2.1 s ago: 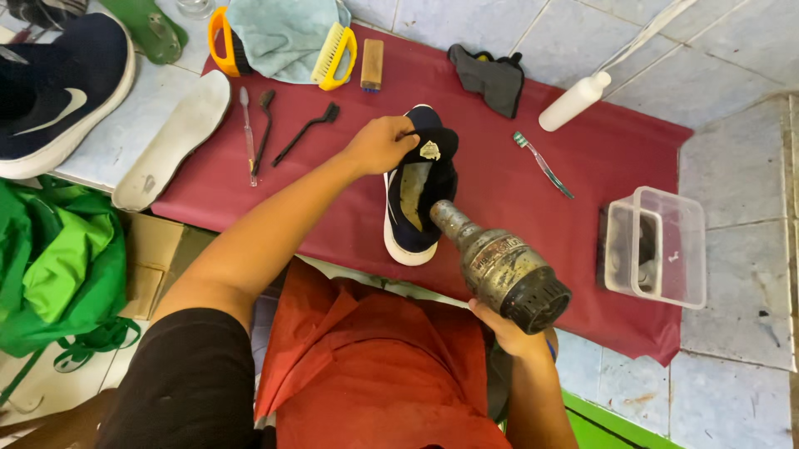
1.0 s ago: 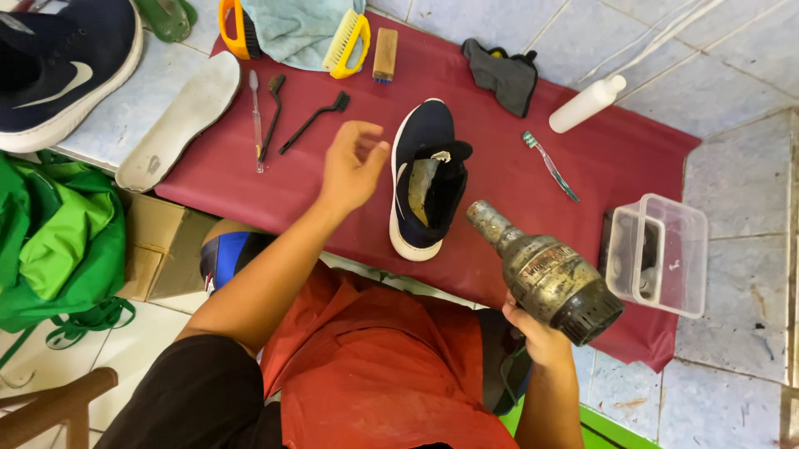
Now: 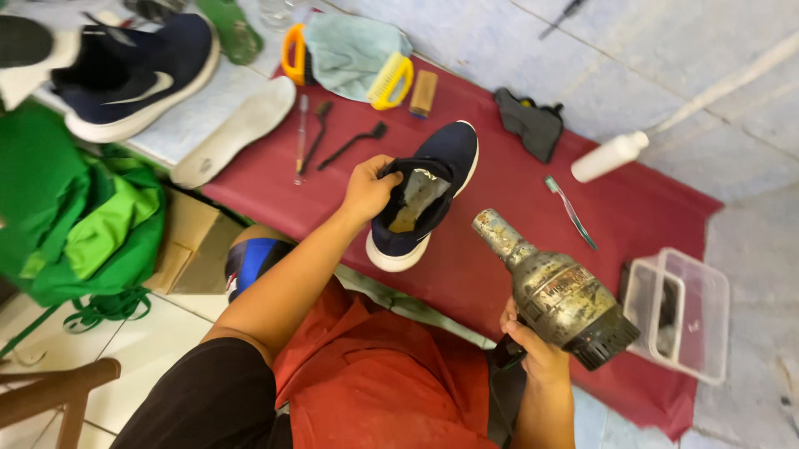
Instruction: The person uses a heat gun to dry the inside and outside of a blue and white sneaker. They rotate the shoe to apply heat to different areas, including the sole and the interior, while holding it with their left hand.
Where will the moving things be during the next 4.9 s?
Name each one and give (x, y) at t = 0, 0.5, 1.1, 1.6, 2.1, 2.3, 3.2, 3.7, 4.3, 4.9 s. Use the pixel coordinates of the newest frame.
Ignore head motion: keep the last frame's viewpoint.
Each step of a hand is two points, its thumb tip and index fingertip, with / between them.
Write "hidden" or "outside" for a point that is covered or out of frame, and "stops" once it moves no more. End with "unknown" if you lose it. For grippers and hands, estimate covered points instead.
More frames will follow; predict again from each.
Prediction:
navy sneaker with white sole: (426, 193) (308, 135) (400, 209) (437, 214) (437, 214) (437, 214) (439, 213) (445, 261) (445, 261) (434, 208)
worn metal heat gun: (559, 294) (490, 248) (545, 267) (574, 298) hidden hidden (538, 297) (549, 297) (562, 313) (526, 288)
left hand: (402, 181)/(404, 177) (270, 149)/(267, 133) (384, 189)/(385, 182) (412, 181)/(408, 161) unknown
right hand: (511, 329)/(521, 311) (439, 295)/(449, 294) (489, 309)/(500, 293) (522, 330)/(527, 327) unknown

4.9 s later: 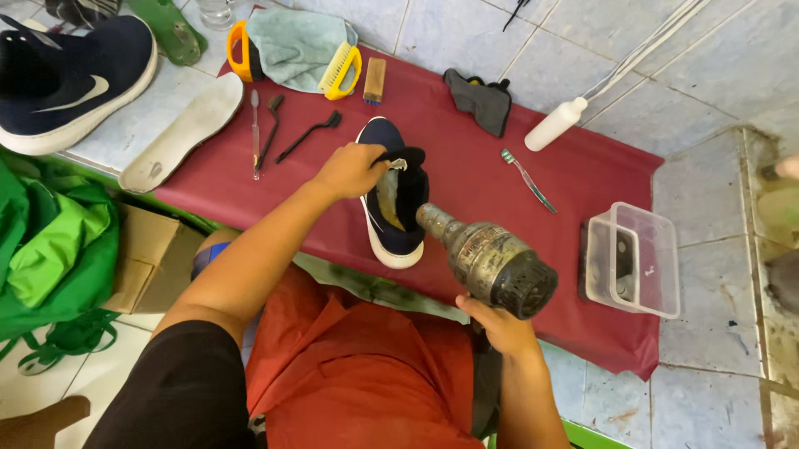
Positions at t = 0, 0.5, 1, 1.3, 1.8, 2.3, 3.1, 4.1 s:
worn metal heat gun: (489, 259) (472, 230) (470, 225) (470, 221) (462, 240) (449, 236) (466, 247) (526, 228)
left hand: (390, 170)/(383, 173) (390, 161)/(390, 167) (387, 160)/(392, 155) (381, 156)/(387, 151) (379, 159)/(384, 151) (379, 165)/(388, 158) (383, 172)/(392, 165) (364, 198)/(364, 177)
right hand: (460, 307)/(467, 300) (451, 280)/(455, 266) (434, 266)/(447, 252) (441, 265)/(450, 250) (445, 291)/(447, 278) (435, 287)/(439, 272) (448, 295)/(447, 284) (518, 262)/(509, 250)

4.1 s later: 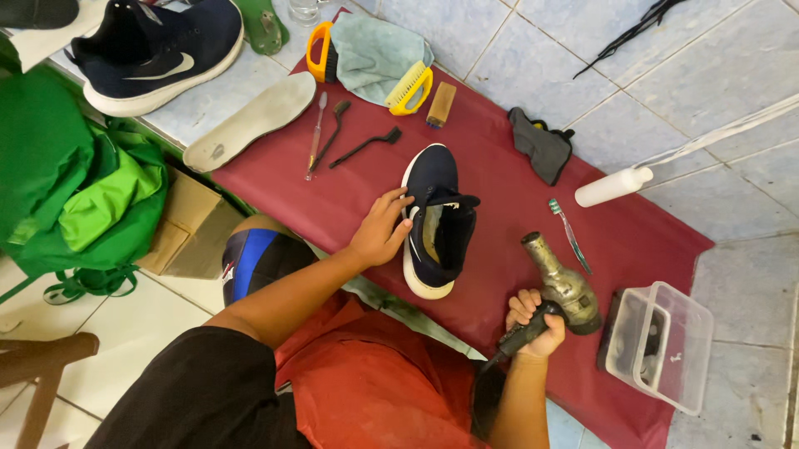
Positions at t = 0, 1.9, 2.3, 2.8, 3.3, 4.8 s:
worn metal heat gun: (566, 291) (563, 290) (567, 314) (537, 322) (505, 309) (531, 289)
left hand: (412, 226)/(416, 204) (97, 234)/(196, 226) (446, 240)/(433, 198) (432, 211)/(434, 207) (435, 198)/(421, 204) (381, 236)/(379, 209)
right hand: (550, 324)/(543, 308) (542, 324)/(534, 312) (530, 349)/(530, 335) (496, 352)/(495, 346) (473, 343)/(471, 344) (496, 321)/(497, 320)

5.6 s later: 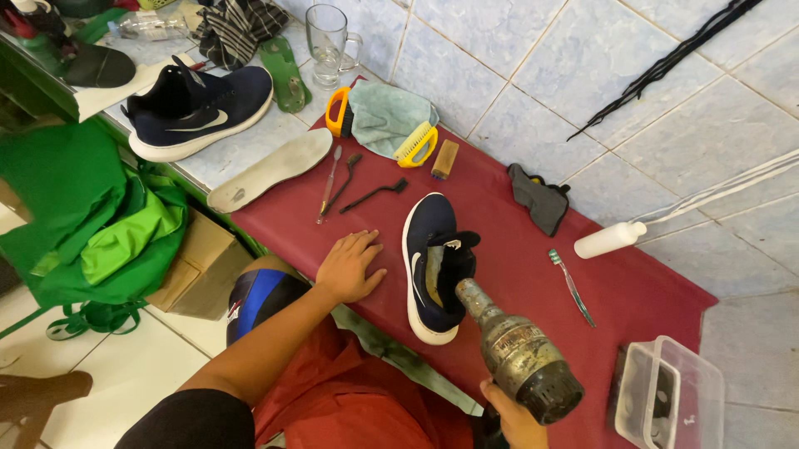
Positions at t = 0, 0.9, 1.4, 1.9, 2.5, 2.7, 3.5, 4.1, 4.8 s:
worn metal heat gun: (521, 354) (520, 356) (520, 355) (522, 356) (523, 357) (528, 356) (527, 359) (524, 365) (485, 331)
left hand: (386, 279)/(383, 253) (385, 279)/(383, 253) (384, 280)/(382, 254) (384, 279)/(382, 253) (384, 279)/(381, 255) (383, 280)/(380, 257) (382, 281)/(380, 256) (390, 273)/(386, 252) (441, 244)/(443, 245)
right hand: (488, 398)/(481, 393) (487, 392)/(486, 399) (488, 393)/(487, 401) (490, 393)/(488, 395) (488, 396)/(486, 393) (492, 394)/(489, 390) (493, 394)/(492, 399) (489, 399)/(490, 404) (459, 374)/(467, 363)

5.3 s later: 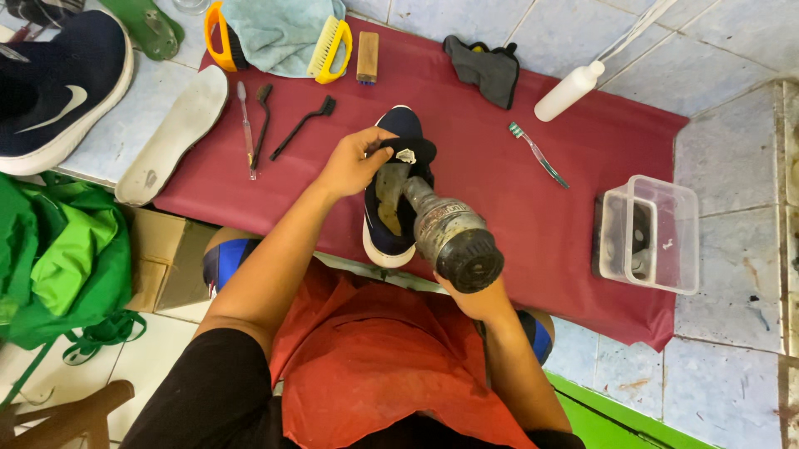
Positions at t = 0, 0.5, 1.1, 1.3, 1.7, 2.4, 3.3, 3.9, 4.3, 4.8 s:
navy sneaker with white sole: (395, 187) (397, 185) (398, 185) (403, 189) (408, 196) (411, 190) (399, 170) (401, 167) (400, 210) (408, 218)
worn metal heat gun: (451, 232) (448, 242) (540, 204) (534, 197) (534, 216) (530, 203) (545, 225) (565, 239) (589, 257) (583, 262)
left hand: (392, 155)/(403, 146) (389, 168)/(402, 160) (379, 184)/(390, 188) (391, 172)/(398, 179) (407, 173)/(415, 169) (400, 150)/(425, 173) (377, 158)/(420, 164) (346, 165)/(422, 185) (372, 156)/(403, 216) (411, 157)/(421, 203)
right hand: (433, 279)/(442, 266) (431, 280)/(440, 266) (510, 254)/(513, 261) (508, 249)/(510, 238) (505, 263)/(507, 257) (504, 249)/(506, 244) (501, 268)/(507, 273) (520, 284)/(527, 274) (545, 300)/(547, 279) (541, 303)/(544, 285)

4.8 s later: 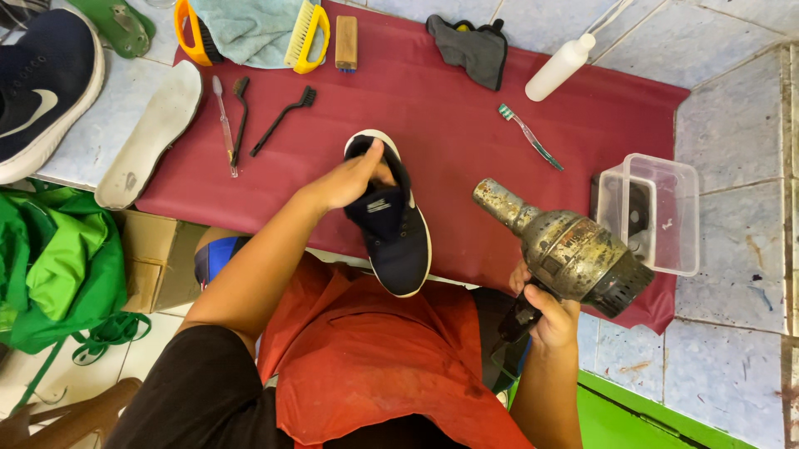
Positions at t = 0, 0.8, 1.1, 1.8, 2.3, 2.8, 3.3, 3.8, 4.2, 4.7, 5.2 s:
navy sneaker with white sole: (390, 213) (391, 213) (390, 213) (394, 214) (416, 189) (412, 191) (409, 196) (409, 201) (408, 201) (404, 201) (401, 204)
worn metal heat gun: (569, 253) (566, 263) (570, 263) (569, 268) (567, 264) (562, 261) (557, 252) (546, 257) (541, 250) (521, 225) (534, 223)
left hand: (385, 151)/(400, 198) (377, 149)/(379, 136) (380, 144)/(381, 137) (387, 145)/(391, 139) (377, 144)/(373, 127) (358, 148)/(371, 134) (353, 171)/(356, 158) (361, 177)/(352, 166) (357, 179)/(351, 171) (351, 175)/(353, 165) (327, 164)/(345, 175)
right hand: (527, 297)/(530, 278) (522, 309)/(526, 282) (524, 309)/(525, 282) (527, 311)/(526, 289) (522, 310)/(523, 279) (517, 308)/(519, 277) (514, 302)/(512, 268) (507, 305)/(500, 269) (504, 299)/(495, 263) (493, 280)/(469, 235) (504, 276)/(472, 234)

